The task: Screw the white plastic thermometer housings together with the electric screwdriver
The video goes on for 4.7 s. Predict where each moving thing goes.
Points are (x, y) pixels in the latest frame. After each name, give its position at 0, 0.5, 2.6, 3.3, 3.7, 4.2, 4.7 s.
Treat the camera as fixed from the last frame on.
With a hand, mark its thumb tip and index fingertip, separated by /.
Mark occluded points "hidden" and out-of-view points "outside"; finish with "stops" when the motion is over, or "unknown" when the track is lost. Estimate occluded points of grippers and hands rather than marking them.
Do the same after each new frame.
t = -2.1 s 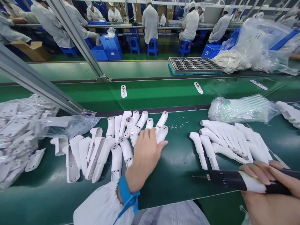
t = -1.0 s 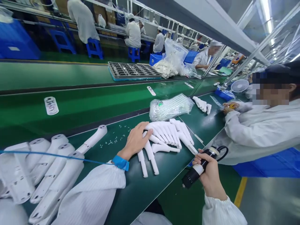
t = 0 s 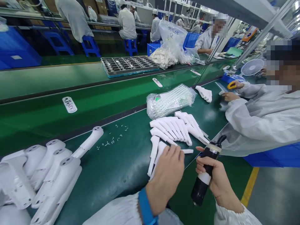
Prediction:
black electric screwdriver: (206, 173) (219, 167) (157, 162) (149, 135) (154, 149) (160, 177) (157, 182)
white thermometer housing: (88, 142) (88, 142) (95, 141) (100, 156) (71, 198) outside outside
left hand: (179, 160)/(180, 151) (166, 153)/(177, 154) (96, 146)/(94, 141) (96, 162)/(93, 159) (79, 200)/(63, 195) (107, 192)/(111, 195) (108, 193)/(109, 199)
right hand: (199, 158)/(201, 148) (214, 153)/(216, 145) (157, 149)/(166, 146) (149, 120)/(148, 126) (149, 141)/(158, 140) (155, 169)/(165, 162) (152, 174)/(163, 167)

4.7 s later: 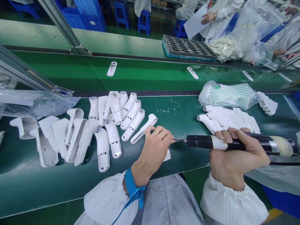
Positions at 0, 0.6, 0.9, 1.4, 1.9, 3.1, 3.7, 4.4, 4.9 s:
black electric screwdriver: (237, 143) (245, 152) (254, 155) (259, 157) (254, 157) (251, 167) (256, 167) (249, 169) (246, 168)
white thermometer housing: (163, 156) (160, 156) (161, 153) (165, 134) (163, 141) (170, 144) (172, 146) stops
left hand: (174, 138)/(172, 142) (167, 157)/(159, 153) (156, 156)/(159, 149) (166, 137)/(167, 130) (181, 139)/(181, 143) (168, 124)/(177, 136) (170, 124)/(178, 137) stops
right hand: (239, 135)/(244, 135) (255, 146)/(262, 145) (276, 154)/(280, 150) (281, 153)/(287, 151) (271, 152)/(274, 149) (260, 160)/(279, 159) (249, 159)/(266, 160) (242, 160)/(262, 161) (243, 161)/(259, 161)

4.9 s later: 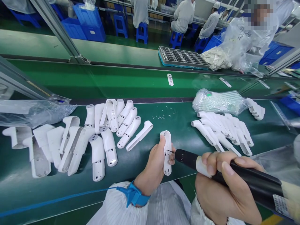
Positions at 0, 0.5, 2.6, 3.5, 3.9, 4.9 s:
black electric screwdriver: (230, 173) (231, 175) (235, 175) (222, 181) (218, 185) (209, 124)
white thermometer housing: (167, 153) (167, 153) (163, 155) (166, 158) (167, 159) (149, 143)
left hand: (166, 132)/(173, 145) (166, 132)/(173, 146) (163, 133)/(171, 146) (165, 134)/(171, 151) (166, 135)/(171, 153) (152, 148)/(149, 137)
right hand: (227, 166)/(240, 166) (229, 166)/(243, 167) (253, 175)/(267, 172) (212, 171)/(233, 172) (204, 175)/(225, 178) (209, 113)/(213, 118)

